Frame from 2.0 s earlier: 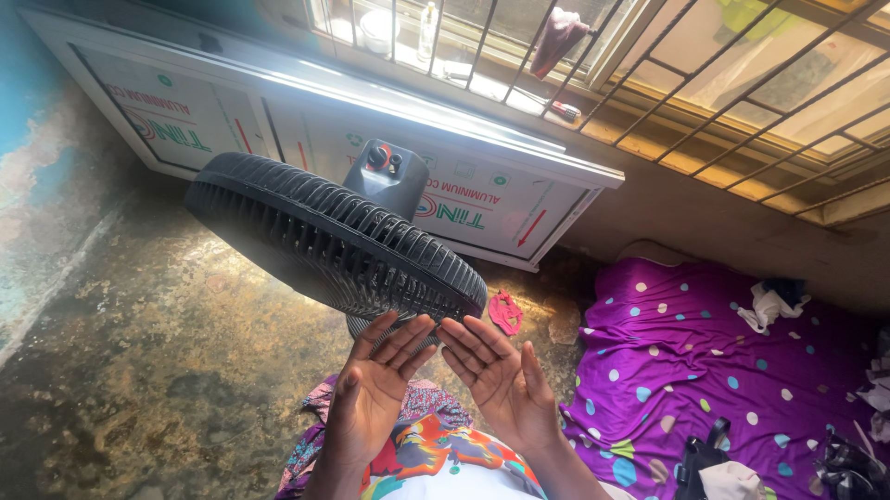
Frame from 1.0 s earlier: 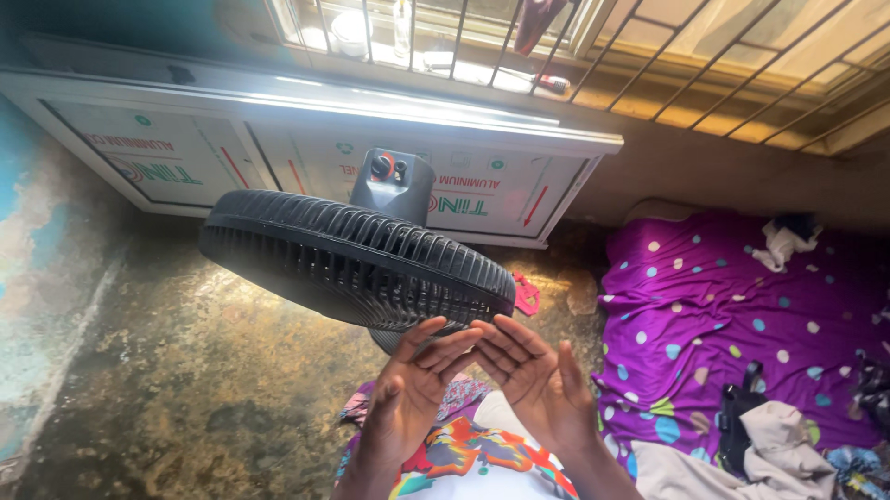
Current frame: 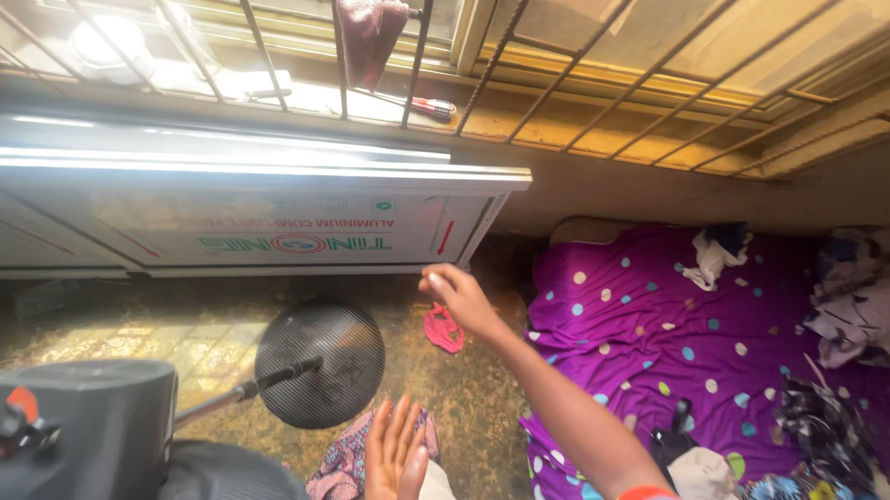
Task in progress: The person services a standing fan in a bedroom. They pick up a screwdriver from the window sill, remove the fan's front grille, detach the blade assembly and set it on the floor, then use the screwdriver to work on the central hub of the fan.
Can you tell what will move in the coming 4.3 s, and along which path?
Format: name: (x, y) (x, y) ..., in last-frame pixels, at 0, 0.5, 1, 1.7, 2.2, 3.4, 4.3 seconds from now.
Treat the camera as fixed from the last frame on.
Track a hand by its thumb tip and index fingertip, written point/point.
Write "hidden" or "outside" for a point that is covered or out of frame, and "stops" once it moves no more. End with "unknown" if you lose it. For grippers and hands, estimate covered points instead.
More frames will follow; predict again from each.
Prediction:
red and white screwdriver: (416, 104) (419, 117) (422, 127) (387, 23) (448, 295) outside outside
pink cloth: (369, 37) (369, 37) (369, 37) (372, 5) (379, 253) outside hidden
left hand: (419, 450)/(383, 407) (413, 424)/(395, 397) (411, 402)/(402, 378) (335, 178)/(356, 144) (410, 265)/(399, 243) outside unknown
right hand: (432, 276)/(423, 274) (418, 114)/(412, 81) (444, 154)/(439, 142) (361, 16)/(394, 6) (432, 308)/(428, 288) outside outside

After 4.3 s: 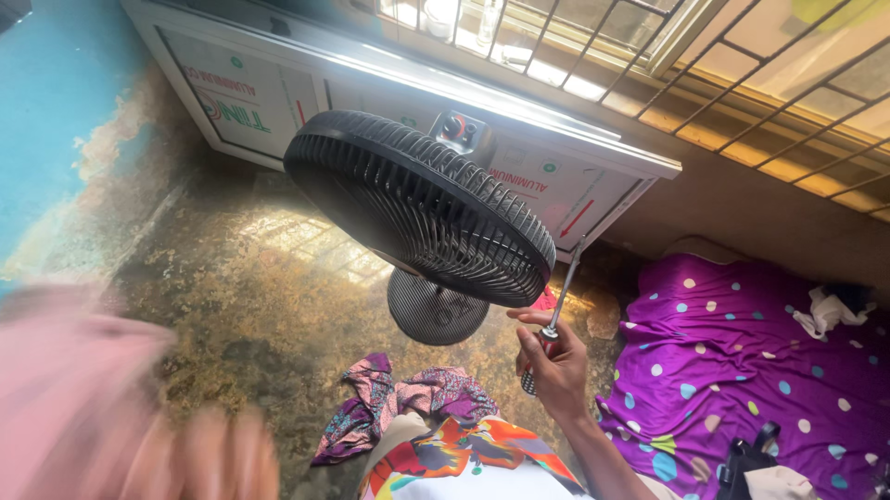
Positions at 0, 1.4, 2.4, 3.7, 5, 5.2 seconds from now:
red and white screwdriver: (551, 328) (586, 277) (589, 244) (519, 365) (497, 354) (492, 351)
black standing fan: (434, 178) (446, 185) (440, 197) (447, 192) stops
round black front fan grille: (410, 229) (425, 242) (445, 258) stops
left hand: (67, 382)/(100, 363) (291, 171)/(321, 165) (282, 266)/(298, 248) (398, 302)/(413, 307) (469, 359)/(457, 363) (463, 357)/(451, 360)
right hand: (525, 332)/(521, 318) (571, 297)/(580, 258) (572, 247)/(579, 215) (508, 373)/(505, 362) (492, 383)/(487, 339) (487, 383)/(483, 339)

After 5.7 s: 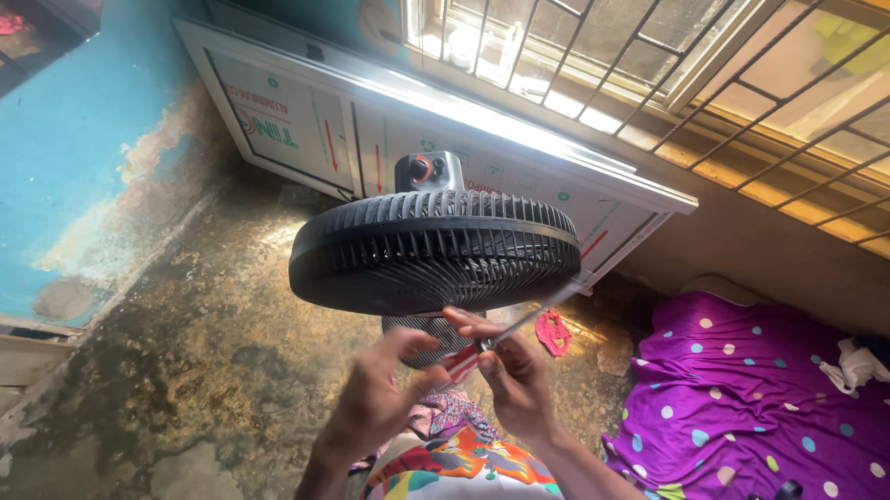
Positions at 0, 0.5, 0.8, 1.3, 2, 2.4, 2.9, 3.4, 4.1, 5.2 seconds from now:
red and white screwdriver: (485, 344) (424, 352) (313, 295) (298, 179) (320, 146) (383, 101) (422, 105) (394, 121) (289, 231) (491, 389)
round black front fan grille: (435, 274) (435, 274) (435, 274) (435, 274) (435, 274) (435, 274) (435, 274) (429, 281) (452, 322) (557, 377)
left hand: (446, 376)/(435, 344) (393, 374)/(396, 343) (284, 315)/(285, 282) (281, 158)/(284, 155) (302, 117)/(310, 126) (408, 93)/(396, 85) (445, 72)/(438, 73) (408, 93)/(408, 90) (273, 219)/(257, 200) (513, 381)/(500, 388)
right hand: (483, 360)/(465, 333) (427, 360)/(409, 325) (418, 421)/(401, 388) (448, 284)/(477, 213) (447, 286)/(476, 221) (444, 282)/(474, 222) (434, 285)/(468, 227) (436, 285)/(474, 233) (476, 342)/(497, 300) (537, 424)/(546, 411)

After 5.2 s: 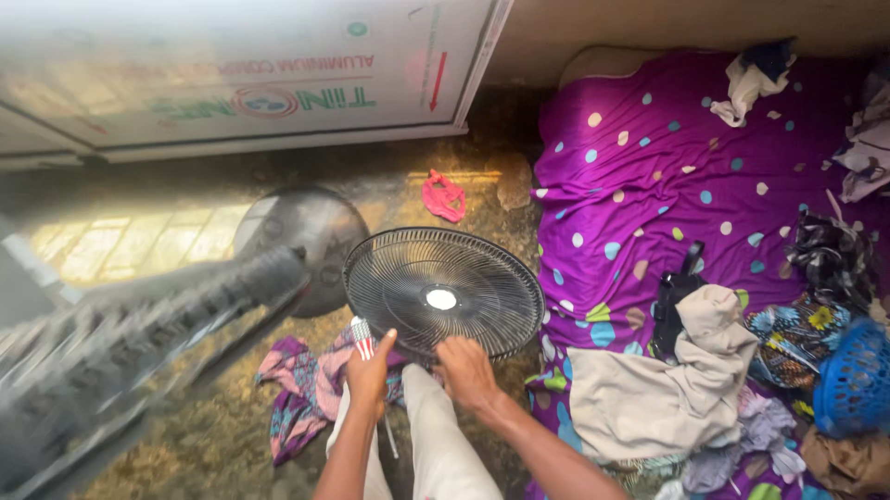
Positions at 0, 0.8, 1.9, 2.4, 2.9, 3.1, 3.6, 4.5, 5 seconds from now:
red and white screwdriver: (370, 364) (369, 277) (377, 339) (376, 440) outside outside outside outside outside
round black front fan grille: (442, 299) (407, 222) (397, 224) stops
small black blade cap: hidden hidden hidden (15, 440) (15, 440) (15, 440) (104, 388) (122, 375) (112, 384)
left hand: (392, 337)/(380, 353) (381, 257)/(368, 251) (353, 329)/(362, 325) outside/(358, 434) outside (251, 490)/outside outside outside outside
right hand: (438, 373)/(441, 358) (411, 284)/(406, 277) (427, 353)/(416, 356) (465, 309)/(448, 307) outside outside (131, 363)/(130, 371) (125, 353)/(130, 364) (133, 350)/(127, 377)

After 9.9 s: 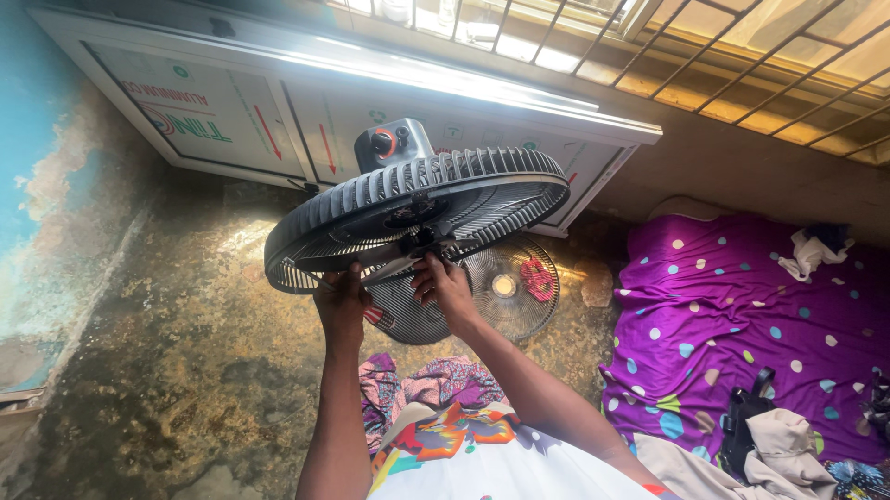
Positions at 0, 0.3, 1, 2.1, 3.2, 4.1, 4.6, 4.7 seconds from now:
red and white screwdriver: (371, 315) (371, 313) (372, 314) (463, 349) (494, 345) (495, 360) (481, 365) (476, 361)
small black blade cap: (434, 258) (438, 258) (434, 262) (503, 342) (519, 321) (512, 291) stops
left hand: (358, 264)/(356, 257) (357, 263)/(355, 257) (357, 264)/(356, 259) (489, 363)/(483, 353) (504, 346)/(499, 342) (505, 361)/(501, 355) (497, 369)/(494, 361) (490, 366)/(487, 359)
right hand: (433, 254)/(417, 267) (446, 250)/(434, 262) (445, 254)/(421, 278) (496, 374)/(490, 350) (511, 338)/(513, 333) (502, 369)/(500, 369) (509, 362)/(505, 363) (510, 355)/(505, 356)

